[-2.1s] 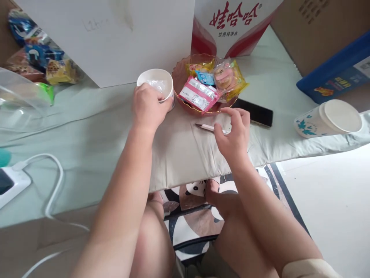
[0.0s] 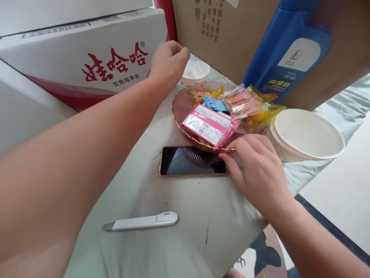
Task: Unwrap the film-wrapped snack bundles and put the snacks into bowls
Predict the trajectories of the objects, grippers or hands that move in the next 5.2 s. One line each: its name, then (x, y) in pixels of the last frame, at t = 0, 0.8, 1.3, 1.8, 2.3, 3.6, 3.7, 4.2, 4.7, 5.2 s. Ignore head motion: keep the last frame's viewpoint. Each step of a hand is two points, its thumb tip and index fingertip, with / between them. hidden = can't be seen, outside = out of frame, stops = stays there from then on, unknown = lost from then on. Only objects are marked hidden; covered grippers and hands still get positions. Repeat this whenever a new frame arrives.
pink bowl of snacks: (213, 117) (196, 89) (198, 71) (186, 60) (191, 61) stops
empty leaf-print paper cup: (306, 135) (306, 135) (306, 135) (306, 135) (306, 135) (306, 135) (306, 135) (306, 135) (314, 127) (278, 125)
right hand: (222, 151)/(226, 158) (210, 111)/(210, 97) (201, 102)/(205, 82) (189, 97)/(179, 75) (117, 173)/(104, 149) unknown

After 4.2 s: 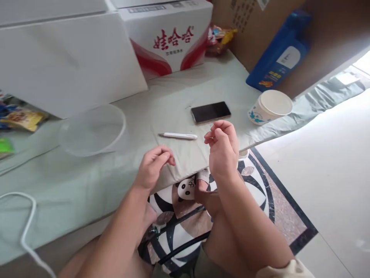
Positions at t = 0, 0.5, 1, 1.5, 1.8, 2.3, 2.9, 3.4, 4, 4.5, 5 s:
empty leaf-print paper cup: (274, 105) (279, 100) (261, 99) (271, 61) (192, 73) (148, 117) stops
green-edged cracker packets: (6, 148) (6, 148) (6, 148) (6, 148) (6, 148) (6, 148) (6, 148) (8, 159) (136, 166) (150, 160) (155, 158)
left hand: (171, 150)/(173, 157) (272, 111)/(283, 110) (258, 113)/(260, 117) (261, 88)/(259, 98) (196, 106)/(201, 105) (117, 158)/(117, 151) outside outside outside/(11, 197) (135, 165)/(131, 157) (143, 167)/(137, 159)
right hand: (214, 128)/(212, 125) (252, 121)/(248, 124) (239, 125)/(231, 129) (223, 123)/(222, 126) (202, 133)/(205, 131) (142, 152)/(146, 150) (40, 192)/(29, 194) outside (110, 182)/(118, 178) (157, 157)/(155, 155) (179, 148)/(179, 147)

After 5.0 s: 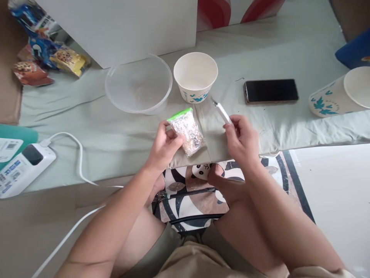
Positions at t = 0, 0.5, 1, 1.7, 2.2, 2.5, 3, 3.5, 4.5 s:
green-edged cracker packets: (187, 131) (175, 129) (180, 134) (181, 137) (176, 131) (174, 129) (172, 127) (172, 143) (172, 144)
white utility knife: (223, 114) (195, 133) (208, 143) (191, 158) (203, 194) (224, 126) (217, 122) stops
left hand: (186, 136)/(176, 127) (170, 135)/(163, 125) (176, 136)/(173, 125) (176, 138)/(176, 130) (163, 128)/(162, 132) (167, 134)/(161, 127) (172, 138)/(157, 125) (163, 147)/(161, 141) (142, 138)/(145, 140)
right hand: (224, 126)/(223, 124) (194, 140)/(188, 139) (197, 147)/(196, 134) (179, 155)/(182, 160) (181, 187)/(188, 189) (216, 134)/(218, 126) (192, 139)/(195, 120) (183, 153)/(175, 147) (200, 143)/(194, 140)

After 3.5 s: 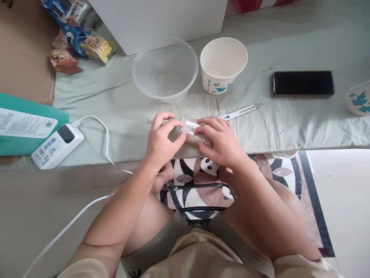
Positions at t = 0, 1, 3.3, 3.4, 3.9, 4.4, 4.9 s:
green-edged cracker packets: (188, 132) (187, 133) (180, 138) (189, 135) (220, 95) (171, 79) (171, 79)
clear plastic film sheet: hidden (210, 131) (96, 121) (99, 119) (100, 123) (90, 138) (182, 144)
left hand: (183, 134)/(182, 128) (163, 124)/(166, 126) outside/(4, 116) (3, 92)/(17, 113) (6, 85)/(2, 105) (54, 85)/(22, 96) (173, 109)/(167, 121)
right hand: (202, 141)/(195, 135) (225, 131)/(218, 127) (185, 144)/(186, 130) (193, 139)/(193, 125) (223, 92)/(235, 72) (171, 96)/(164, 63) (206, 133)/(203, 139)

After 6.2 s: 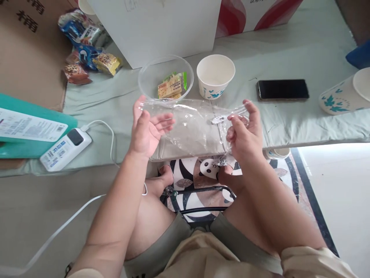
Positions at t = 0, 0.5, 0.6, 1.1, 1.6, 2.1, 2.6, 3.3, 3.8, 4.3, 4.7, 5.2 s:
clear plastic film sheet: (194, 127) (203, 130) (206, 129) (209, 126) (209, 127) (207, 126) (208, 126) (209, 134) (205, 133) (194, 131) (192, 131) (197, 129)
left hand: (153, 105)/(148, 98) (172, 126)/(161, 112) (175, 128)/(167, 116) (170, 126)/(158, 115) (174, 134)/(166, 121) (167, 125)/(158, 118) (164, 126)/(162, 125) (162, 120)/(177, 125) (156, 115)/(155, 118) (156, 120)/(145, 103) (147, 112)/(131, 97) (151, 114)/(136, 98)
right hand: (230, 117)/(241, 103) (246, 108)/(256, 100) (251, 106)/(261, 98) (258, 108)/(268, 101) (255, 111)/(266, 103) (259, 110)/(267, 104) (260, 108)/(270, 104) (251, 108)/(260, 102) (252, 111)/(256, 103) (248, 111)/(252, 99) (236, 115)/(249, 100) (254, 112)/(261, 106)

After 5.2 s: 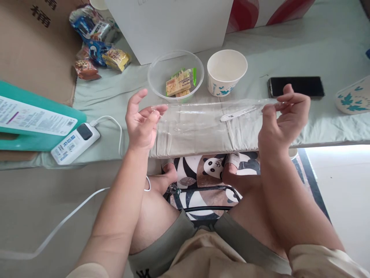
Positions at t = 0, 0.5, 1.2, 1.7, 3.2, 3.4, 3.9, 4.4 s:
clear plastic film sheet: (208, 125) (206, 126) (200, 138) (207, 110) (199, 126) (201, 125) (196, 131) (208, 128)
left hand: (162, 108)/(147, 92) (161, 110)/(148, 98) (167, 113)/(165, 105) (196, 129)/(196, 126) (193, 127)/(189, 127) (189, 126)/(188, 124) (170, 117)/(175, 122) (214, 132)/(209, 128)
right hand: (268, 108)/(276, 102) (257, 110)/(272, 92) (211, 143)/(215, 144) (214, 125)/(214, 120) (210, 126)/(212, 124) (210, 130)/(215, 131) (216, 124)/(216, 131) (214, 134)/(217, 135)

